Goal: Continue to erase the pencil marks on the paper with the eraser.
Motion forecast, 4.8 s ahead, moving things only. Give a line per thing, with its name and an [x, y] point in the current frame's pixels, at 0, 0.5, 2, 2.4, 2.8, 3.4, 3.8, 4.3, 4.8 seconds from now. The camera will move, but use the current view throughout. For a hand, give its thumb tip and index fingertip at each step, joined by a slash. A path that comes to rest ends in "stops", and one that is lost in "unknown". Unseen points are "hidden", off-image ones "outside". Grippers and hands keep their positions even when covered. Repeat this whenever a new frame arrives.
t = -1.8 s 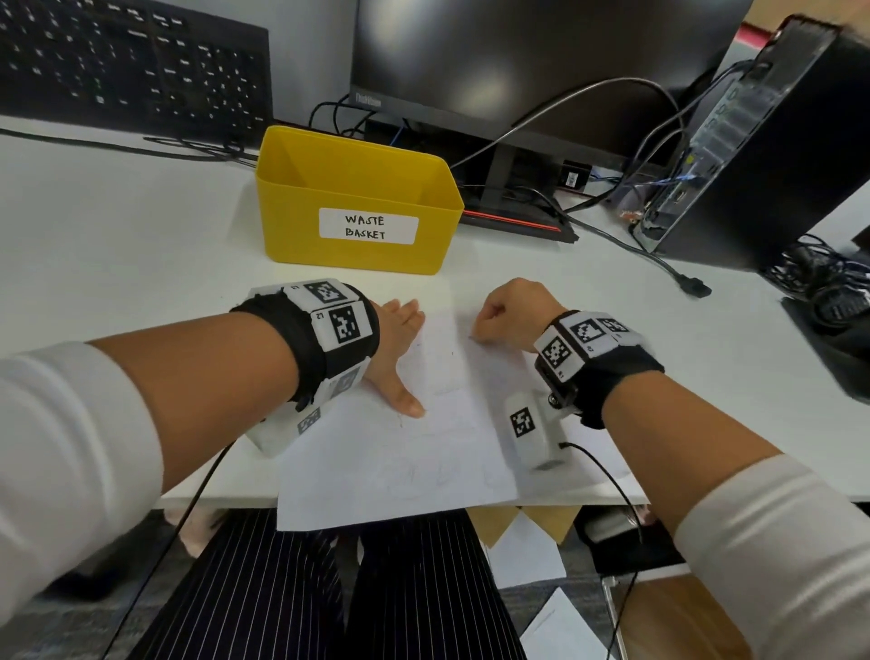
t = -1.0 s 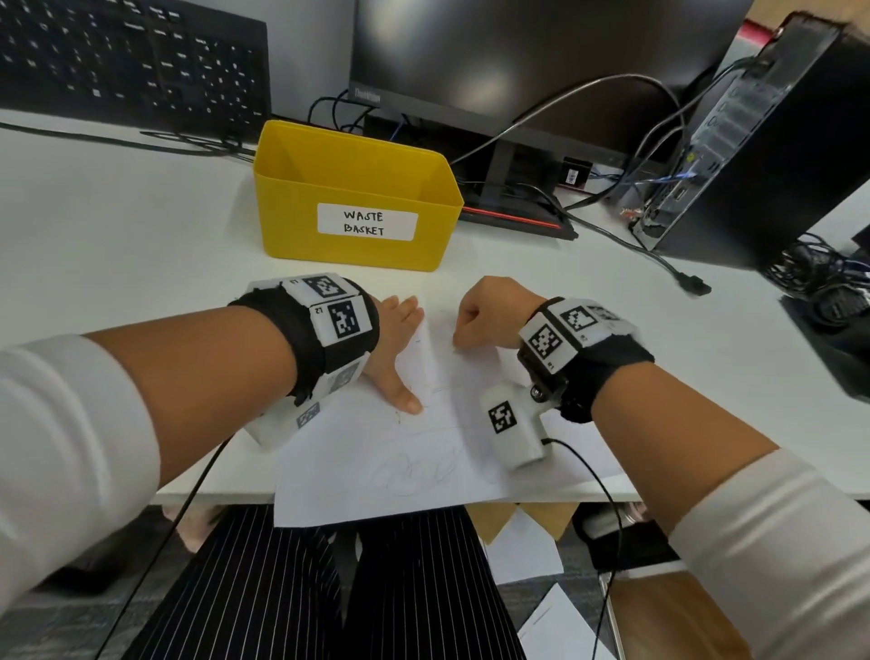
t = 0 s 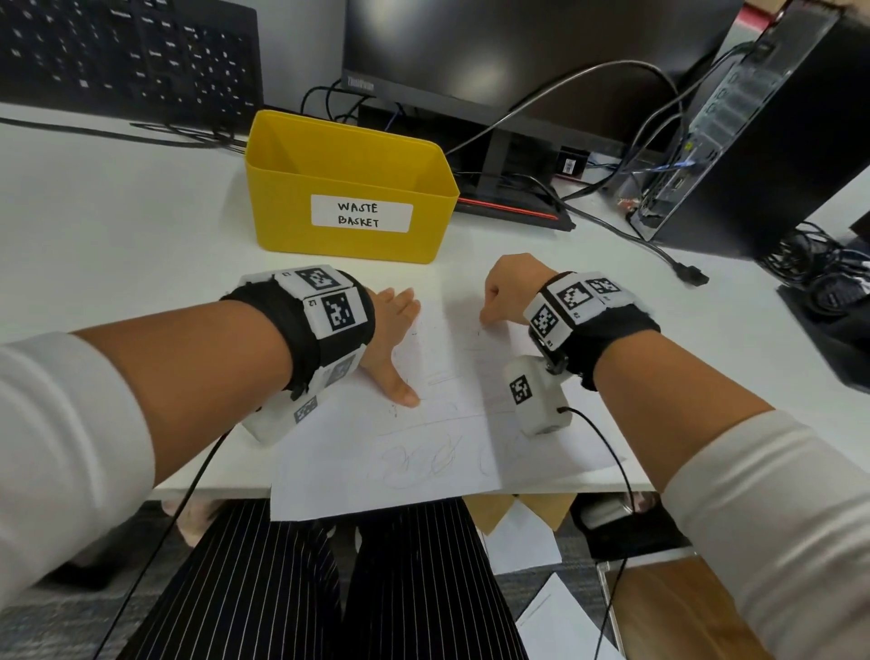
small white eraser: hidden hidden hidden hidden [423, 374] [418, 372] [425, 368] [428, 365] [434, 351]
left hand: [414, 398]/[412, 295] [414, 399]/[414, 295] [414, 400]/[423, 306] [384, 413]/[401, 319] [404, 434]/[436, 344] [412, 453]/[435, 350] [411, 454]/[435, 344] [411, 450]/[436, 341] [398, 426]/[423, 325]
right hand: [474, 316]/[489, 312] [452, 317]/[469, 314] [464, 335]/[469, 335] [466, 335]/[468, 342] [424, 377]/[417, 358] [410, 374]/[411, 357] [421, 376]/[417, 360] [419, 368]/[420, 353] [428, 352]/[428, 338]

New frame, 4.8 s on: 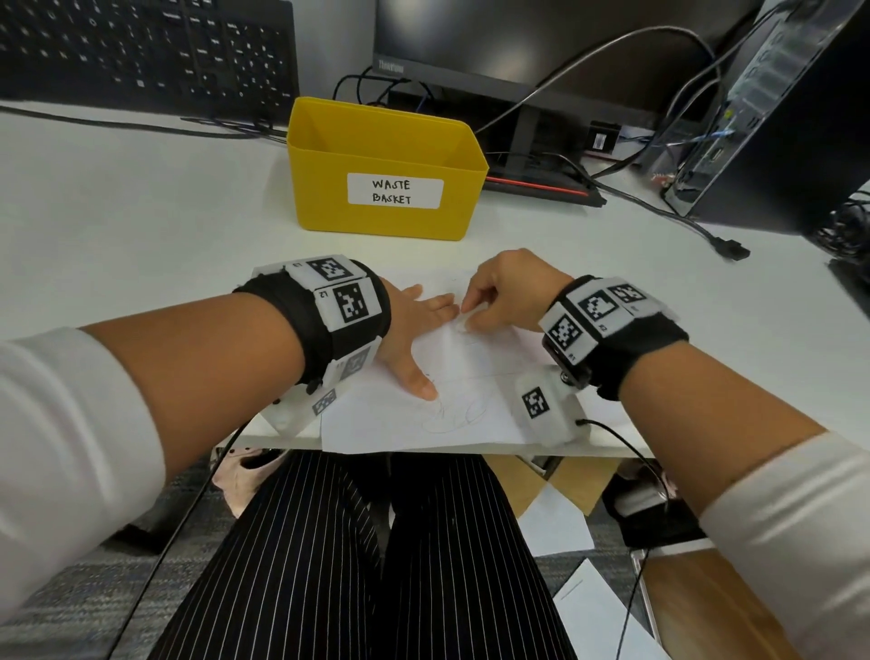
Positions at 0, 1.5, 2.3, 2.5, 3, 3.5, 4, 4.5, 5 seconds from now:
small white eraser: [466, 320] [455, 327] [465, 331] [486, 351] [479, 311] stops
left hand: [433, 389]/[454, 297] [435, 400]/[460, 303] [433, 392]/[462, 302] [431, 390]/[455, 296] [457, 375]/[462, 297] [457, 372]/[465, 295] [453, 376]/[478, 304] [451, 374]/[468, 294] [451, 374]/[468, 293]
right hand: [460, 320]/[460, 308] [456, 329]/[451, 321] [457, 335]/[457, 322] [480, 357]/[483, 344] [477, 312]/[476, 301] stops

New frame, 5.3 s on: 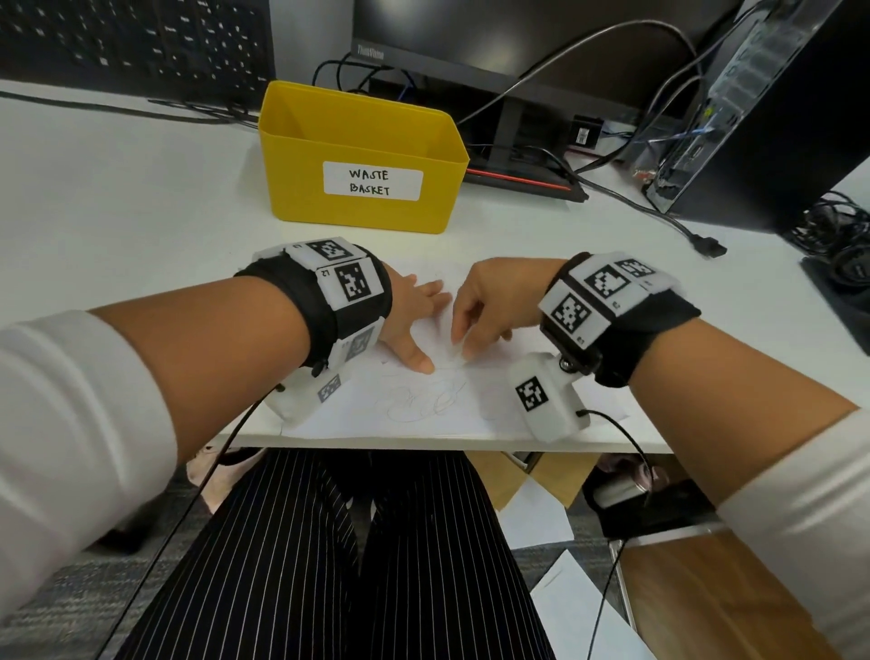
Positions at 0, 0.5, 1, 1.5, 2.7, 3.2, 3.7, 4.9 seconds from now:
small white eraser: [459, 350] [470, 358] [471, 343] [467, 318] [470, 322] [488, 318] [480, 351] [501, 296]
left hand: [428, 371]/[448, 292] [426, 370]/[450, 291] [427, 371]/[449, 292] [427, 371]/[450, 292] [424, 373]/[453, 296] [426, 372]/[455, 296] [426, 372]/[443, 287] [400, 320]/[423, 280]
right hand: [459, 347]/[457, 339] [465, 359]/[464, 349] [464, 345]/[460, 330] [465, 326]/[462, 312] [470, 330]/[465, 315] [483, 325]/[482, 307] [479, 353]/[473, 339] [495, 311]/[498, 299]

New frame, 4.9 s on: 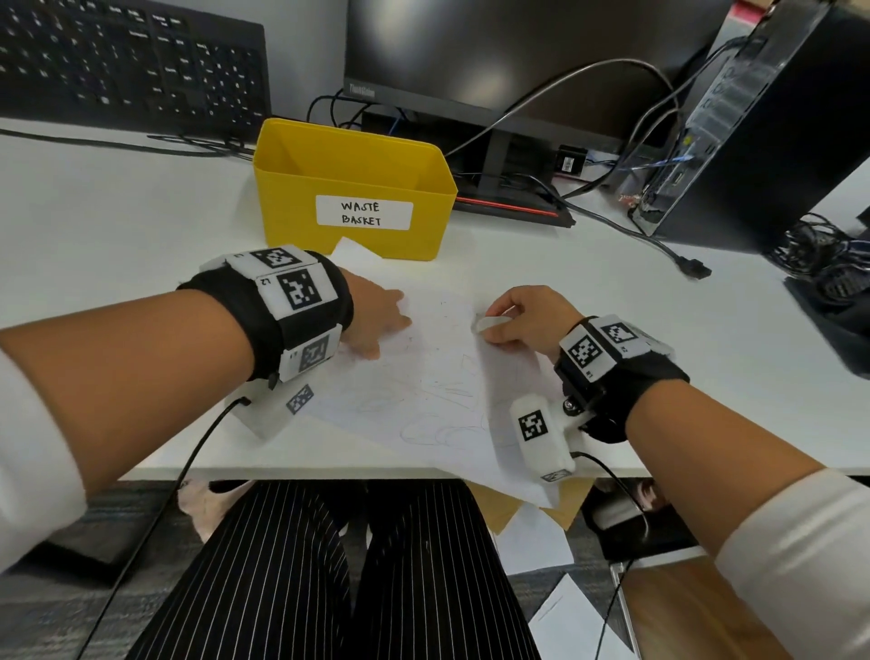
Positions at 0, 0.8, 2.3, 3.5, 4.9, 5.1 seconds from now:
white paper sheet with pencil marks: [428, 370] [389, 362] [400, 363] stops
small white eraser: [491, 323] [413, 334] [449, 361] [422, 343] [432, 329] [436, 357]
left hand: [391, 349]/[414, 307] [393, 390]/[414, 312] [409, 381]/[397, 300] [420, 398]/[416, 315] [419, 392]/[412, 309] [421, 392]/[412, 306]
right hand: [485, 337]/[488, 325] [410, 333]/[403, 321] [443, 352]/[452, 355] [418, 334]/[427, 340] [425, 317]/[440, 323] [426, 352]/[441, 353]

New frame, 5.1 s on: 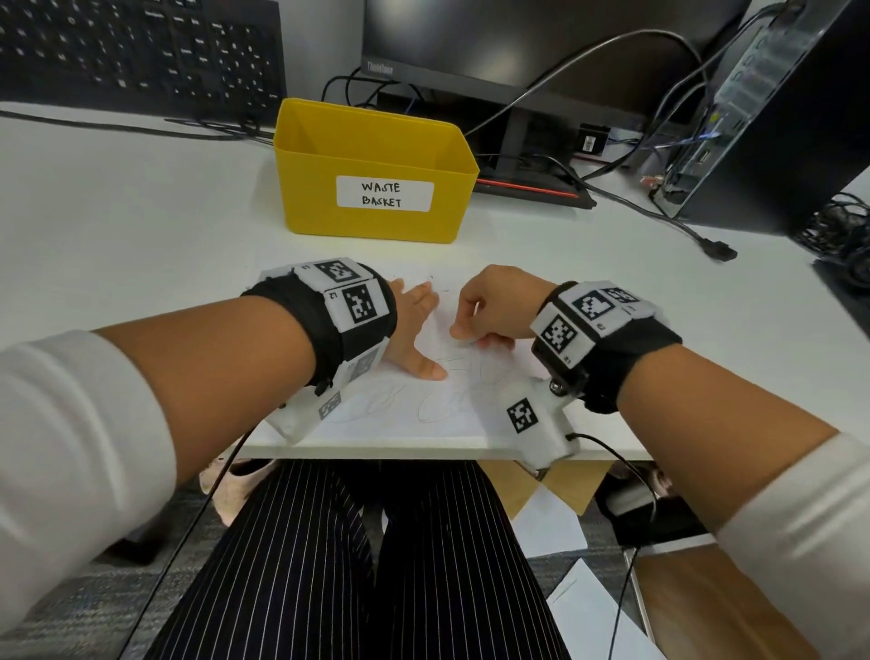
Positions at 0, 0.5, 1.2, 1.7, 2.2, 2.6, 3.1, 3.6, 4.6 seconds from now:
white paper sheet with pencil marks: [421, 350] [421, 350] [421, 350] [421, 350] [421, 350] [421, 350] [421, 350] [416, 345] [410, 373]
small white eraser: [459, 339] [462, 332] [456, 271] [470, 336] [469, 353] [470, 343] [469, 344] [471, 356] [481, 310]
left hand: [444, 374]/[433, 289] [443, 372]/[432, 288] [442, 370]/[431, 286] [440, 372]/[443, 293] [438, 373]/[446, 295] [439, 372]/[447, 294] [439, 372]/[448, 294] [443, 362]/[450, 307] [396, 358]/[421, 309]
right hand: [449, 334]/[465, 335] [454, 323]/[469, 325] [451, 256]/[459, 262] [461, 327]/[470, 327] [461, 341]/[471, 343] [463, 327]/[480, 330] [458, 331]/[470, 334] [458, 343]/[475, 346] [489, 308]/[490, 307]

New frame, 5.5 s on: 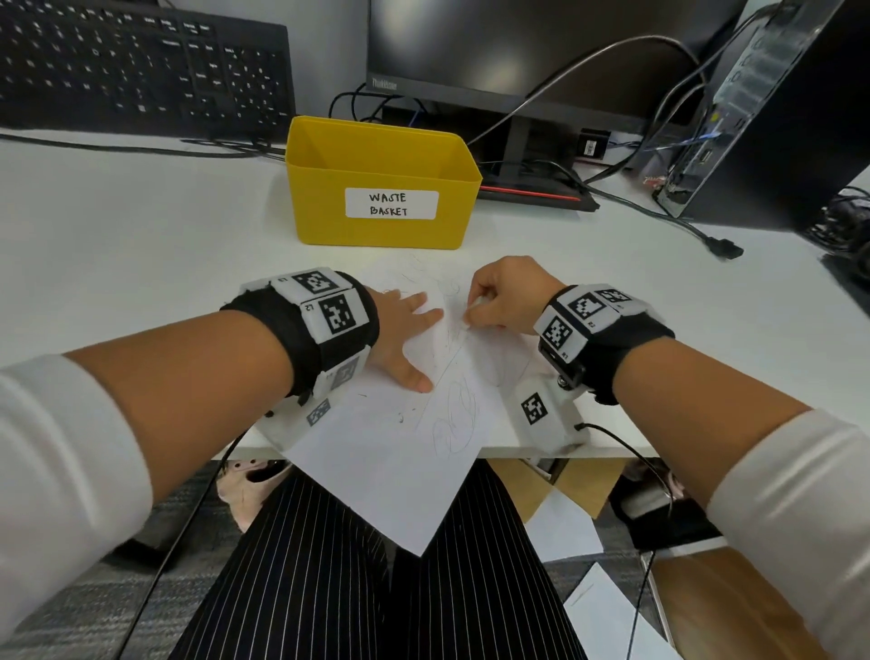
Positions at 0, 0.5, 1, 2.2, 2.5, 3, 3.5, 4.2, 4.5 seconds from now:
small white eraser: [472, 313] [456, 316] [447, 322] [454, 289] [453, 288] [453, 300] [459, 314] [468, 306] [471, 303]
right hand: [462, 315]/[468, 310] [448, 322]/[456, 317] [439, 329]/[452, 322] [447, 302]/[456, 298] [446, 301]/[457, 298] [445, 312]/[450, 305] [451, 322]/[455, 317] [458, 315]/[460, 314] [462, 311]/[466, 309]

